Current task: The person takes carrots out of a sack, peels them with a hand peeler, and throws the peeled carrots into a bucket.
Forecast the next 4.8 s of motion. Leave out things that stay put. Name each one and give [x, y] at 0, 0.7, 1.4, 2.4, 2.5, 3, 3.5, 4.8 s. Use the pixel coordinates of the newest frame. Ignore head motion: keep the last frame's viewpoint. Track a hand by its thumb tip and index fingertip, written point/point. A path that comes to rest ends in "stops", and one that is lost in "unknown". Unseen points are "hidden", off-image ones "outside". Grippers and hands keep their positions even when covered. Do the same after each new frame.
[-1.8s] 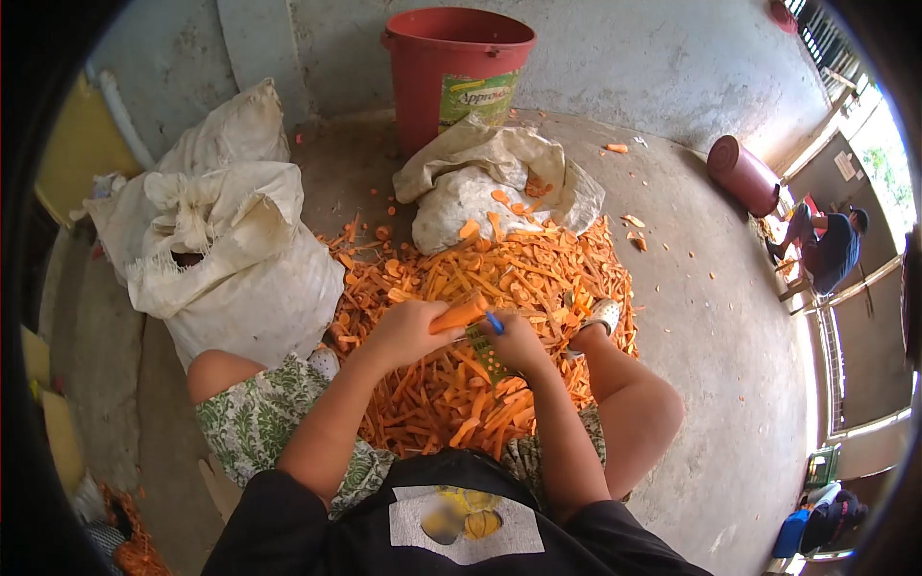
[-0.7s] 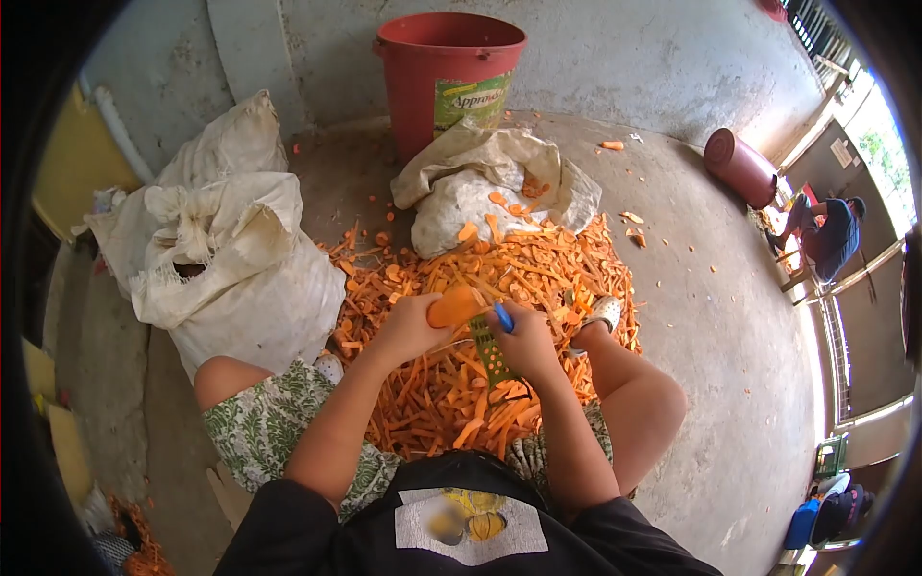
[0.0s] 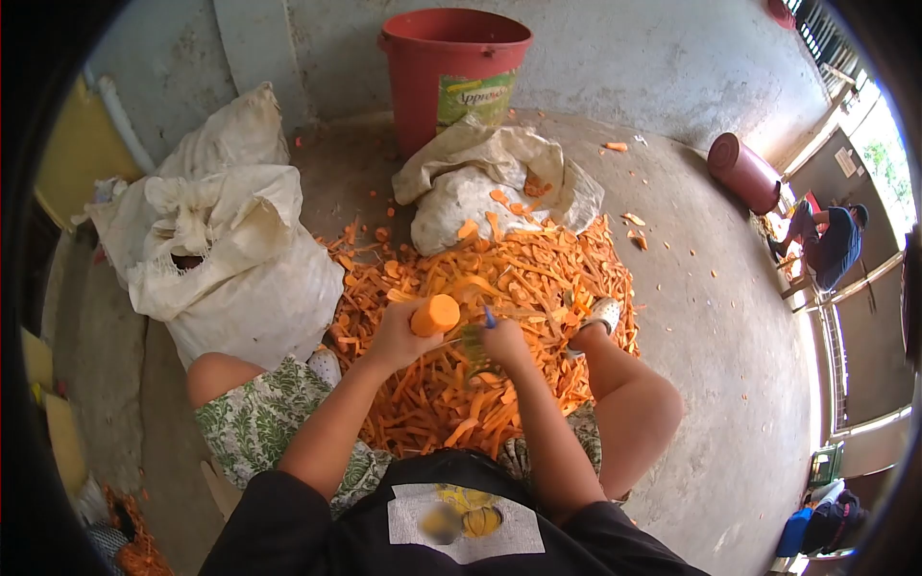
short peeled carrot: [435, 315] [408, 285] hidden hidden hidden hidden hidden hidden
green hand peeler with grater: [475, 351] [543, 327] [561, 330] [503, 303] [499, 301] [471, 300] [468, 299] [511, 312]
blue-handled knife: [488, 315] [567, 292] [597, 283] [525, 265] [520, 263] [489, 264] [484, 263] [560, 295]
left hand: [445, 331]/[440, 318] [396, 288]/[397, 265] [203, 239]/[201, 231] [181, 285]/[175, 280] [179, 284]/[173, 281] [183, 280]/[178, 278] [185, 267]/[179, 264] [452, 297]/[479, 313]
right hand: [483, 327]/[490, 336] [553, 291]/[555, 307] [566, 284]/[560, 294] [504, 266]/[499, 282] [500, 263]/[496, 278] [473, 267]/[469, 276] [467, 268]/[464, 275] [540, 279]/[525, 287]

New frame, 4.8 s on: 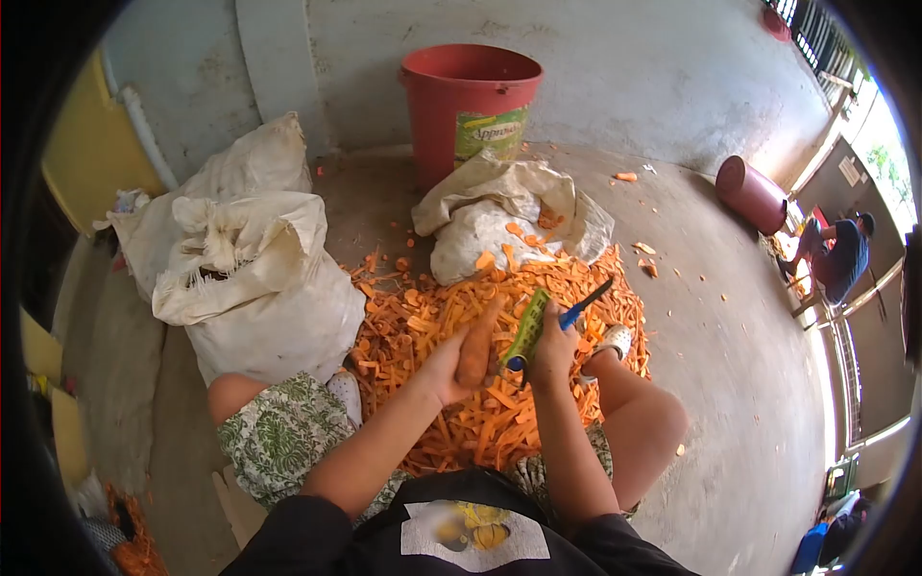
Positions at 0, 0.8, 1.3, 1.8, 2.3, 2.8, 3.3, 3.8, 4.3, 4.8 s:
long tapered carrot: [477, 347] [508, 373] [518, 399] [489, 389] [482, 375] [493, 376] [495, 391] [480, 391] [479, 376] [513, 403]
green hand peeler with grater: [526, 331] [578, 324] [597, 321] [499, 356] [506, 344] [575, 318] [536, 323] [484, 357] [508, 346] [580, 320]
blue-handled knife: [571, 315] [615, 324] [627, 316] [535, 334] [545, 329] [614, 317] [571, 310] [518, 335] [548, 331] [614, 318]
left hand: [472, 317]/[497, 332] [500, 350]/[518, 371] [511, 376]/[521, 400] [493, 350]/[511, 366] [486, 345]/[505, 363] [493, 353]/[508, 376] [495, 364]/[508, 386] [480, 349]/[500, 363] [483, 348]/[499, 362] [517, 380]/[526, 403]
right hand: [553, 300]/[539, 309] [610, 309]/[596, 319] [627, 307]/[624, 310] [524, 324]/[524, 336] [529, 315]/[528, 329] [607, 303]/[596, 311] [567, 301]/[563, 313] [506, 322]/[509, 338] [536, 313]/[528, 331] [604, 305]/[599, 310]

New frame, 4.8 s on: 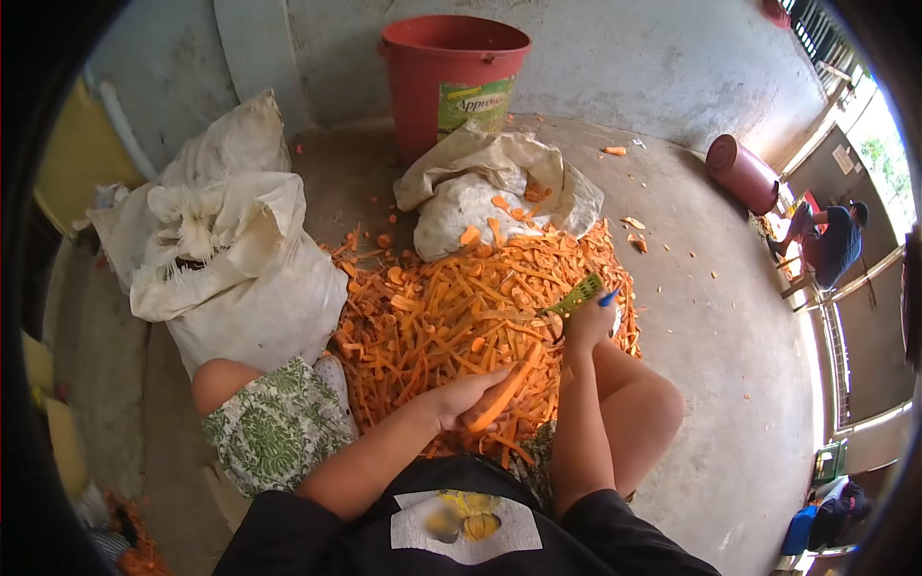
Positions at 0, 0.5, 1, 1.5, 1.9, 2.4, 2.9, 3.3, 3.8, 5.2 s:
long tapered carrot: [503, 390] [473, 379] [478, 368] [477, 376] [479, 369] [493, 384] [474, 380] [467, 352] [463, 326] [455, 306]
green hand peeler with grater: [572, 300] [480, 344] [556, 307] [486, 336] [547, 305] [578, 297] [495, 334] [532, 335] [508, 360] [491, 353]
blue-handled knife: [608, 298] [517, 319] [593, 306] [522, 315] [591, 300] [612, 295] [530, 316] [552, 302] [511, 322] [495, 317]
left hand: [506, 366]/[517, 390] [479, 338]/[491, 356] [477, 339]/[492, 362] [479, 339]/[494, 355] [481, 339]/[498, 361] [492, 357]/[502, 377] [483, 341]/[498, 361] [485, 338]/[483, 347] [473, 331]/[457, 331] [468, 334]/[466, 327]
right hand: [597, 285]/[592, 289] [507, 307]/[510, 329] [584, 295]/[569, 303] [513, 302]/[511, 321] [584, 285]/[569, 298] [605, 284]/[598, 293] [526, 300]/[523, 319] [535, 296]/[533, 311] [502, 332]/[513, 342] [489, 321]/[492, 316]

